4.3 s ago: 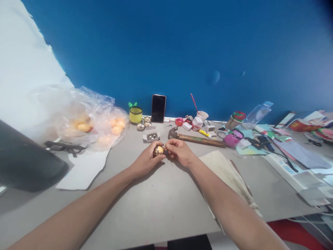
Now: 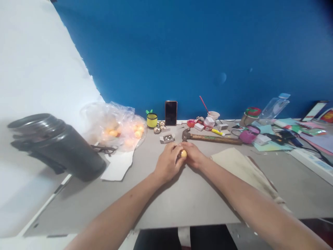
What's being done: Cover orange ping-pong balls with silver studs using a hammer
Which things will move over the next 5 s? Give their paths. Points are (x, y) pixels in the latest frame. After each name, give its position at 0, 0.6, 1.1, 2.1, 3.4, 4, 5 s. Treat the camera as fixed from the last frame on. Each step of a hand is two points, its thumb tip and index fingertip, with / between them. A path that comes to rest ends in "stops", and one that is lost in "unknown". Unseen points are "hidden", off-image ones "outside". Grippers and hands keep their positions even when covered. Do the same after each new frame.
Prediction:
orange ping-pong ball partly covered in silver studs: (184, 153) (184, 155) (185, 152) (178, 147) (171, 144) stops
left hand: (184, 158)/(185, 151) (184, 159)/(185, 151) (184, 157)/(187, 149) (179, 151)/(178, 145) (173, 144)/(174, 140) (175, 146)/(174, 141) (172, 143)/(173, 140)
right hand: (177, 147)/(180, 148) (177, 147)/(182, 147) (178, 144)/(183, 146) (197, 143)/(201, 145) (179, 143)/(179, 143) stops

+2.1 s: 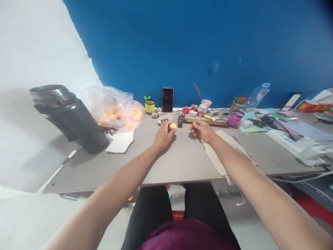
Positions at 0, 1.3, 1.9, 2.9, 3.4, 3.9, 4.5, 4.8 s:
orange ping-pong ball partly covered in silver studs: (173, 126) (167, 124) (168, 124) (167, 124) (167, 124) (168, 123) (168, 129) (166, 129)
left hand: (174, 130)/(173, 125) (169, 123)/(169, 121) (171, 124)/(170, 122) (168, 122)/(169, 121) (168, 122)/(169, 122) (169, 122)/(169, 122) (173, 132)/(170, 127) (170, 133)/(170, 128)
right hand: (190, 123)/(193, 126) (174, 121)/(174, 123) (173, 122)/(174, 125) (173, 121)/(175, 125) (173, 122)/(175, 126) stops

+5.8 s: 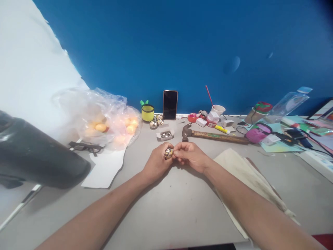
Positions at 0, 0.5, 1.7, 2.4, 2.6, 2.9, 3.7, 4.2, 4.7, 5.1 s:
left hand: (175, 156)/(174, 153) (174, 156)/(171, 156) (169, 154)/(168, 155) (170, 154)/(169, 154) (170, 153)/(169, 155) (171, 154)/(169, 154) (173, 154)/(171, 155) (171, 149)/(172, 151) stops
right hand: (173, 154)/(175, 154) (171, 156)/(174, 156) (171, 154)/(172, 155) (167, 153)/(171, 155) (167, 152)/(171, 154) (168, 152)/(172, 153) (167, 151)/(173, 152) (172, 145)/(175, 149) (171, 149)/(174, 151) (173, 150)/(174, 151)

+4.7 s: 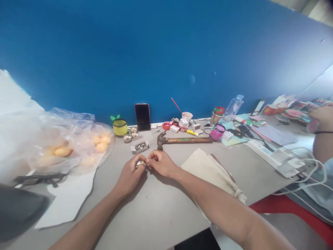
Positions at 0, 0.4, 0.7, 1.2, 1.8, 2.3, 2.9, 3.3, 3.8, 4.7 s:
claw hammer with wooden handle: (186, 140) (186, 140) (186, 140) (185, 145) (179, 145) (173, 152) (175, 151) (176, 148) stops
left hand: (146, 162)/(146, 164) (143, 162)/(144, 164) (144, 163)/(144, 160) (146, 162)/(144, 156) (143, 164)/(142, 157) (144, 166)/(143, 159) (145, 167)/(145, 158) (146, 164)/(145, 158) (147, 165)/(147, 160) (146, 163)/(145, 155)
right hand: (146, 161)/(149, 162) (148, 162)/(150, 163) (173, 142)/(174, 133) (168, 146)/(171, 141) (164, 143)/(167, 143) (162, 150)/(164, 152) (164, 149)/(166, 149) (165, 147)/(167, 148) stops

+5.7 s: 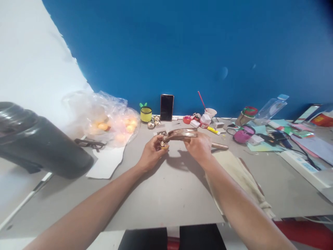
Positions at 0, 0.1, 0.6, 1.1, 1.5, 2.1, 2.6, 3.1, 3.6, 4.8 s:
orange ping-pong ball partly covered in silver studs: (162, 145) (161, 145) (161, 144) (162, 144) (167, 148) (164, 146) (164, 148) (162, 146) (162, 146) (166, 151)
claw hammer with wooden handle: (195, 140) (197, 141) (206, 143) stops
left hand: (169, 148)/(165, 139) (169, 148)/(165, 138) (160, 138)/(166, 141) (165, 140)/(166, 143) (169, 144)/(170, 142) (167, 148)/(168, 142) (163, 151)/(167, 145) (159, 126)/(160, 117) (159, 111)/(158, 103) (166, 151)/(166, 151)
right hand: (186, 138)/(188, 138) (186, 139)/(187, 138) (190, 140)/(190, 137) (180, 137)/(180, 136) (163, 154)/(161, 145) (174, 135)/(173, 135) (171, 124)/(169, 123) (172, 116)/(173, 109) (172, 116)/(170, 108) (171, 118)/(171, 112)

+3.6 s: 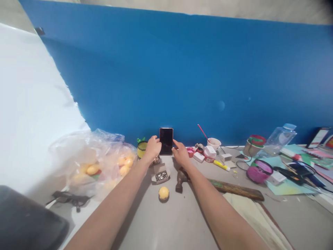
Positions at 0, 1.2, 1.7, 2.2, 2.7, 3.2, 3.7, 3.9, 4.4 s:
orange ping-pong ball partly covered in silver studs: (164, 193) (169, 200) (170, 198) (169, 197) (169, 197) (168, 196) (168, 199) stops
left hand: (160, 144)/(159, 135) (169, 202)/(169, 200) (169, 203)/(169, 200) (169, 203)/(169, 199) (165, 204)/(168, 201) (167, 202)/(169, 198) stops
right hand: (174, 149)/(171, 140) (173, 151)/(173, 143) (168, 147)/(169, 146) (177, 148)/(178, 155) (163, 201)/(174, 211) (175, 161)/(178, 164) (170, 153)/(171, 147) stops

